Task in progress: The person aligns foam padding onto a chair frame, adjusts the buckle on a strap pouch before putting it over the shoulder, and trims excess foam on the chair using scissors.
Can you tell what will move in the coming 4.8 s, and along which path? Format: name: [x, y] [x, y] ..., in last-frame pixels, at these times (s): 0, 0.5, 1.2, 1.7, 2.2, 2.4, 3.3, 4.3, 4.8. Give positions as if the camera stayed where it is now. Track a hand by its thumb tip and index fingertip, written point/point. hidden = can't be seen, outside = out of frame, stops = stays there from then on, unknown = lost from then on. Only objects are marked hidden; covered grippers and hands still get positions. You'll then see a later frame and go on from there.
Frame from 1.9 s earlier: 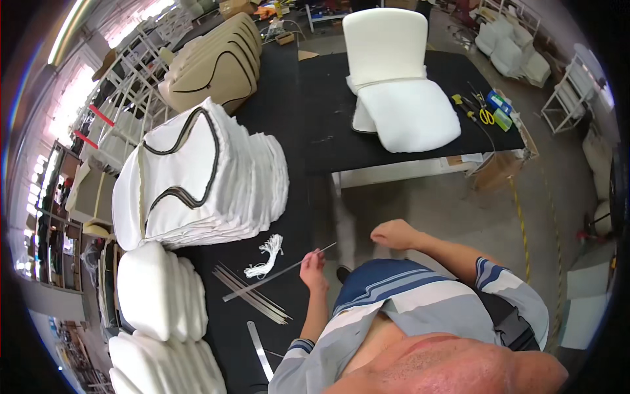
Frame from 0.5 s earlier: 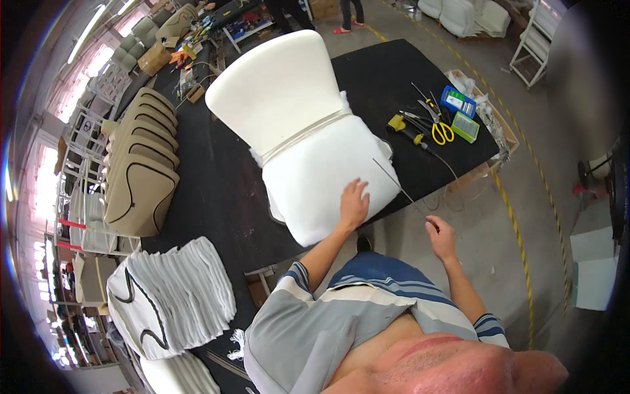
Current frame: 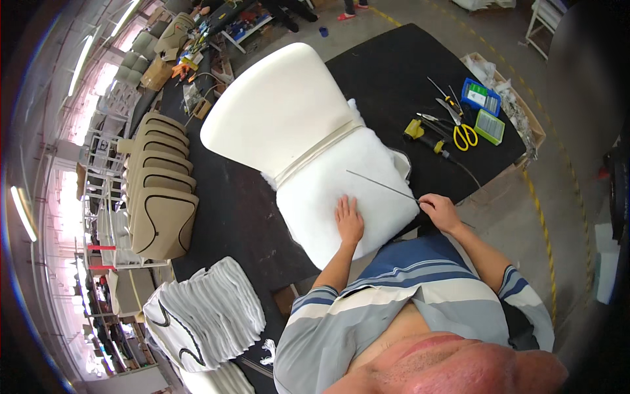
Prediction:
thin metal rod: [402, 194] [401, 161] [393, 167] [392, 184] [401, 191] [392, 168] [391, 126] [394, 135] [393, 134]
left hand: [358, 213]/[354, 200] [354, 217]/[348, 204] [355, 213]/[348, 203] [359, 213]/[353, 201] [360, 213]/[355, 200] [356, 212]/[351, 200] [352, 139]/[350, 134] [361, 137]/[356, 142] [361, 138]/[356, 144]
right hand: [424, 204]/[422, 200] [415, 164]/[411, 163] [408, 168]/[405, 166] [401, 188]/[400, 186] [407, 193]/[405, 191] [410, 171]/[407, 168] [417, 128]/[416, 128] stops

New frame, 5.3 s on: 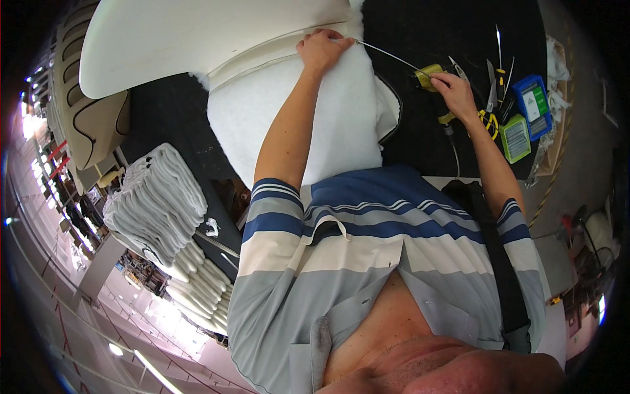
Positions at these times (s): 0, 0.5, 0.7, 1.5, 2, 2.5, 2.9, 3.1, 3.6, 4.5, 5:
thin metal rod: [402, 60] [403, 57] [406, 50] [328, 42] [318, 46] [315, 43] [300, 54] [295, 55] [285, 57] [272, 63] [273, 64]
left hand: [351, 43]/[339, 41] [352, 42]/[339, 41] [348, 41]/[338, 40] [299, 71]/[291, 57] [302, 69]/[296, 56] [304, 65]/[296, 52] [304, 70]/[298, 59] [304, 68]/[298, 56] [287, 68]/[277, 58] [258, 78]/[244, 72] [258, 78]/[245, 73]

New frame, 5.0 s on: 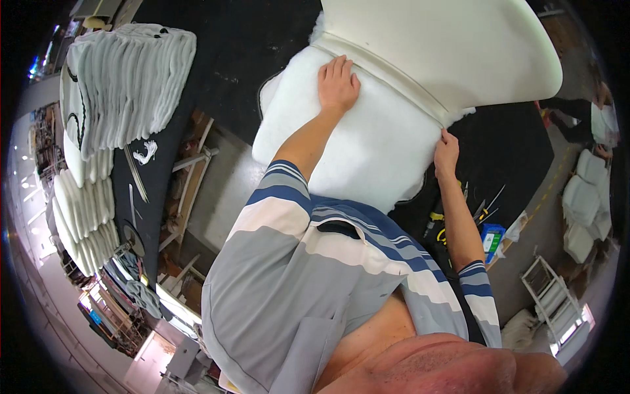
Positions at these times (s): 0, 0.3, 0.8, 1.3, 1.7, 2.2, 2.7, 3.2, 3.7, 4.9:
white foam padding sheet: [349, 131] [349, 131] [349, 131] [347, 135] [348, 127] [349, 134] [348, 144] [348, 139] [350, 138] [346, 145]
left hand: [354, 76]/[351, 62] [355, 76]/[351, 62] [355, 76]/[351, 63] [355, 75]/[350, 60] [291, 105]/[278, 89] [283, 121]/[277, 113] [284, 129]/[281, 122] [318, 56]/[320, 62] [314, 58]/[309, 56] [307, 157]/[321, 148]
right hand: [440, 140]/[442, 129] [440, 140]/[442, 128] [440, 141]/[443, 128] [435, 143]/[441, 132] [413, 185]/[417, 177] [395, 175]/[391, 173] [401, 189]/[402, 188] [440, 129]/[446, 141] [437, 132]/[429, 140] [375, 212]/[380, 211]

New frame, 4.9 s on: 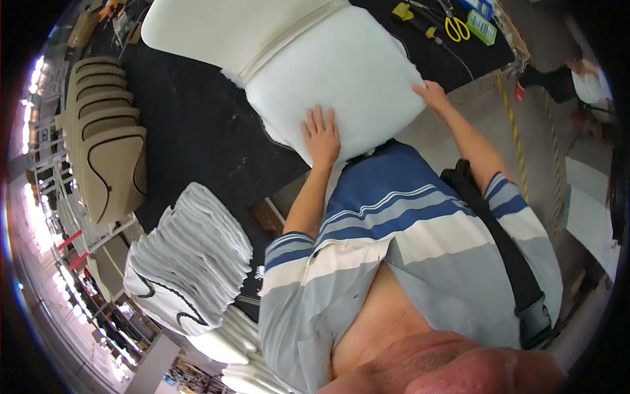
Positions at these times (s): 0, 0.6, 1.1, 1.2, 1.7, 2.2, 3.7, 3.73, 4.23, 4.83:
yellow-handled scissors: [453, 20] [453, 20] [447, 24] [447, 22] [446, 31] [424, 61] [377, 25] [370, 26] [354, 57] [354, 58]
left hand: [335, 124]/[331, 107] [338, 152]/[339, 143] [361, 123]/[363, 116] [367, 120]/[369, 114] [377, 111]/[380, 106] [368, 120]/[372, 116] [563, 212]/[576, 191] [562, 213]/[575, 191] [564, 216]/[581, 177] [563, 208]/[578, 173]
right hand: [412, 89]/[415, 87] [426, 69]/[428, 71] [447, 39]/[450, 29] [449, 39]/[450, 27] [441, 43]/[445, 31] [425, 76]/[424, 57] [379, 36]/[371, 13] [374, 40]/[366, 18] [366, 70]/[355, 48] [366, 70]/[356, 49]

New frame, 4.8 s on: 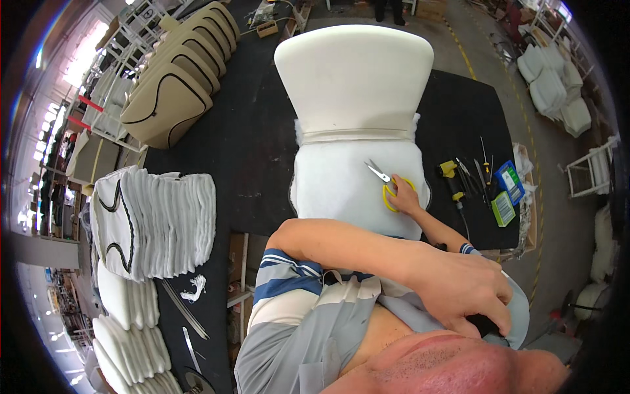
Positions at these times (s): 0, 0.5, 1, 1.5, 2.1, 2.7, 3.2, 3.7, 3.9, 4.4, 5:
yellow-handled scissors: [388, 181] [388, 182] [388, 181] [392, 168] [405, 169] [400, 166] stops
black strap pouch: hidden hidden hidden hidden hidden [459, 232] [420, 199] [411, 198] [409, 198] [403, 203] [401, 202]
left hand: [468, 350]/[496, 329] [470, 344]/[499, 325] [469, 352]/[498, 326] [475, 345]/[501, 319] [502, 325]/[522, 301] [505, 193]/[507, 188] [469, 155]/[472, 152] [419, 177]/[427, 155] [406, 175]/[408, 164] [384, 175]/[391, 171] [377, 173]/[385, 167]
right hand: [390, 196]/[394, 175] [390, 197]/[394, 176] [390, 197]/[393, 176] [396, 182]/[396, 162] [407, 178]/[407, 164] [422, 166]/[424, 164] [472, 187]/[473, 169] [473, 159]/[460, 150] [485, 165]/[471, 157] [488, 168]/[477, 171] [481, 169]/[471, 175]

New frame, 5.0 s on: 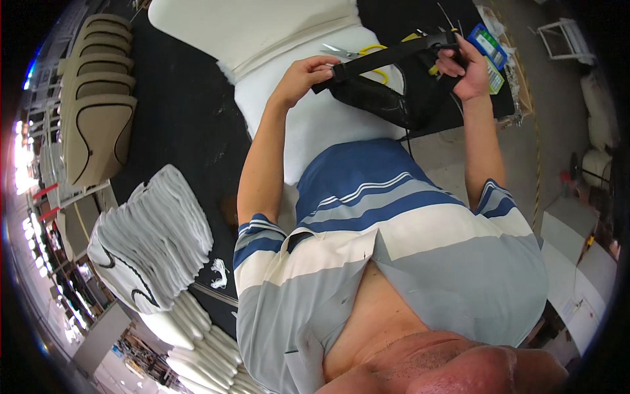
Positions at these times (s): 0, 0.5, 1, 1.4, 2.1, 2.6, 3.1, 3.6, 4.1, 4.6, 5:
black strap pouch: [374, 98] [373, 98] [371, 98] [371, 98] [369, 99] [370, 105] [371, 105] [373, 106] [371, 111] stops
left hand: [331, 75]/[338, 64] [329, 70]/[337, 64] [328, 66]/[336, 60] [320, 64]/[326, 55] [319, 68]/[322, 63] [303, 64]/[302, 55] [303, 65]/[302, 57] [345, 64]/[340, 44] [375, 59]/[380, 43] [368, 55]/[380, 42] [371, 57]/[380, 48]
right hand: [462, 37]/[451, 46] [462, 37]/[450, 45] [451, 40]/[440, 44] [444, 43]/[429, 40] [442, 42]/[424, 36] [442, 43]/[425, 39] [439, 45]/[426, 40] [428, 50]/[417, 51] [427, 60]/[416, 60] [424, 64]/[413, 63] [422, 63]/[411, 65]

